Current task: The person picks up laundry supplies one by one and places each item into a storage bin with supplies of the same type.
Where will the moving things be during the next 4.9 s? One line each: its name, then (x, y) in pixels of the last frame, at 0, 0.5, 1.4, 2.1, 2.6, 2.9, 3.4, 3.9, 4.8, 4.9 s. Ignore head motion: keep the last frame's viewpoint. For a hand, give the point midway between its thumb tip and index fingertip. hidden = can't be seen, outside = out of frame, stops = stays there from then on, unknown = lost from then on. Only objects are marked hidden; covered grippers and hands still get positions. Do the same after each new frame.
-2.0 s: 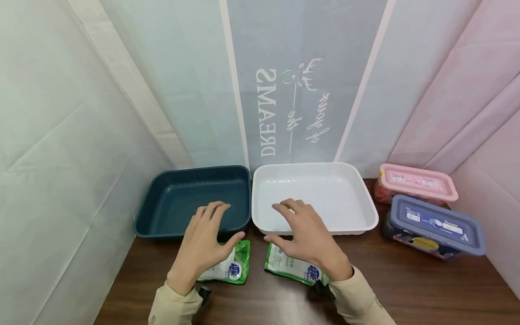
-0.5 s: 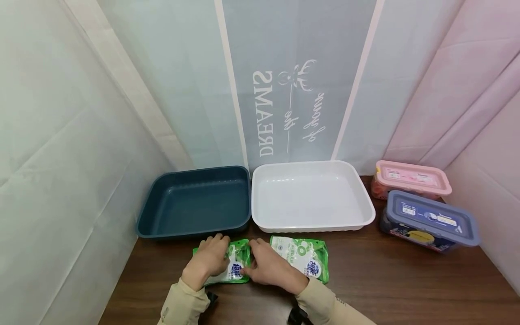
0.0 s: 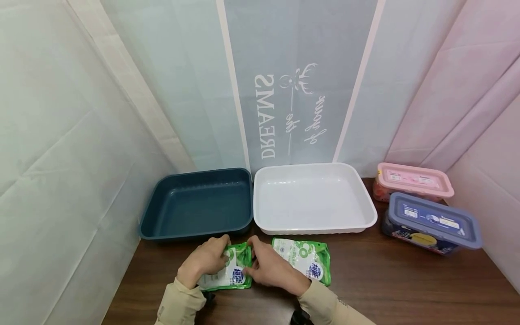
green and white detergent pouch: (225, 267) (220, 270) (224, 255) (229, 241) (235, 227) (233, 219) (221, 202) (218, 191) (218, 198) (218, 200)
left hand: (232, 257) (228, 259) (225, 240) (224, 227) (228, 224) (224, 221) (210, 208) (208, 199) (211, 206) (212, 207)
right hand: (246, 262) (244, 262) (234, 253) (237, 244) (244, 230) (242, 221) (236, 207) (233, 196) (228, 203) (229, 204)

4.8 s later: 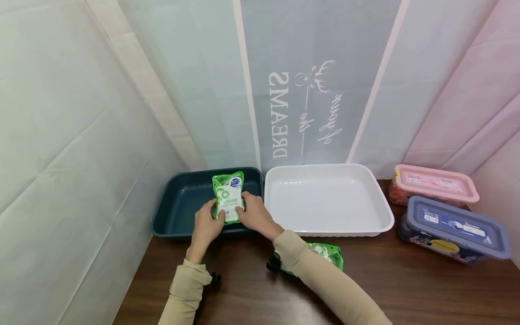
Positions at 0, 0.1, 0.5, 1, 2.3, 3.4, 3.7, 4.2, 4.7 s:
green and white detergent pouch: (229, 198) (230, 199) (229, 202) (229, 202) (228, 206) (233, 217) stops
green and white detergent pouch: (315, 255) (315, 255) (315, 255) (315, 255) (315, 255) (315, 255) (315, 255) (311, 270) (304, 277)
left hand: (222, 205) (223, 206) (226, 209) (229, 211) (225, 208) (246, 216) (260, 233) (279, 248) (291, 263)
right hand: (239, 202) (240, 204) (240, 207) (242, 208) (241, 205) (294, 243) (306, 245) (311, 263) (301, 269)

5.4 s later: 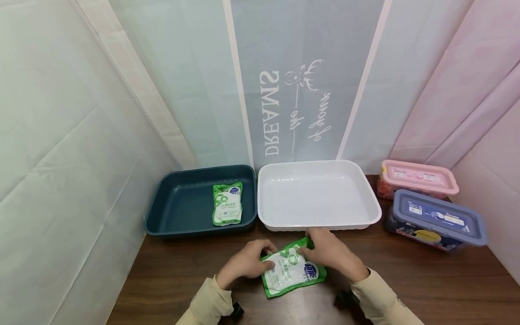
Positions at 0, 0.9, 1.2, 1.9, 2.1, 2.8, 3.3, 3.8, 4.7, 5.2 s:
green and white detergent pouch: (292, 268) (282, 252) (276, 239) (268, 212) (259, 203) (222, 190) (201, 185) (194, 191) (191, 203) (192, 206)
left hand: (280, 262) (268, 246) (262, 236) (253, 216) (246, 213) (210, 204) (192, 200) (184, 205) (183, 216) (183, 218)
right hand: (306, 251) (301, 243) (297, 236) (278, 218) (267, 214) (231, 197) (216, 194) (207, 199) (204, 213) (211, 217)

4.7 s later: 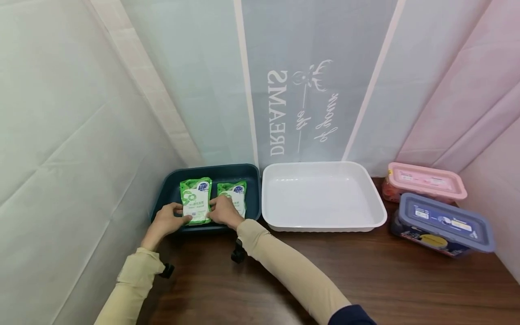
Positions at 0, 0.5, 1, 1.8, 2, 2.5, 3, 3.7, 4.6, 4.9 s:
left hand: (187, 214) (187, 216) (188, 218) (198, 209) (213, 209) (256, 209) (280, 214) (301, 215) (386, 243) (399, 244)
right hand: (208, 211) (215, 216) (213, 216) (225, 202) (242, 198) (297, 189) (383, 192) (454, 218) (463, 228) (462, 231)

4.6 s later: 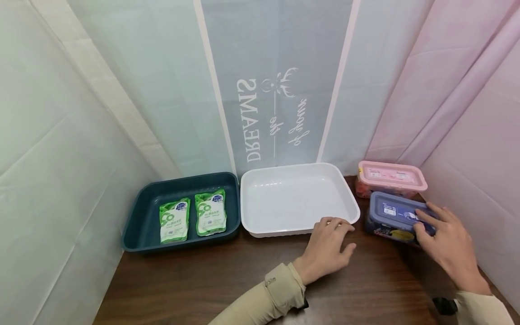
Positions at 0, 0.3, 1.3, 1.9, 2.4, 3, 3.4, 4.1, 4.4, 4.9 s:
blue laundry pod box: (406, 221) (407, 224) (401, 239) (393, 241) (382, 242) (351, 244) (333, 245) (311, 246) stops
left hand: (360, 239) (371, 238) (383, 251) (374, 253) (364, 256) (333, 259) (316, 262) (294, 263) (290, 246) (284, 243)
right hand: (426, 218) (426, 220) (420, 237) (410, 241) (400, 242) (366, 244) (347, 248) (325, 254) (341, 242) (348, 241)

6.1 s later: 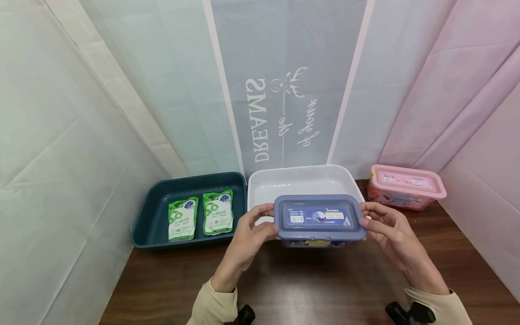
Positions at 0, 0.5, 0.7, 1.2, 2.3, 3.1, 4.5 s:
blue laundry pod box: (318, 221) (310, 193) (307, 183) (302, 171) (298, 182) stops
left hand: (281, 217) (271, 193) (270, 184) (269, 173) (273, 185) (273, 186) (275, 189)
right hand: (367, 216) (356, 188) (352, 176) (341, 166) (331, 176) (329, 176) (357, 169)

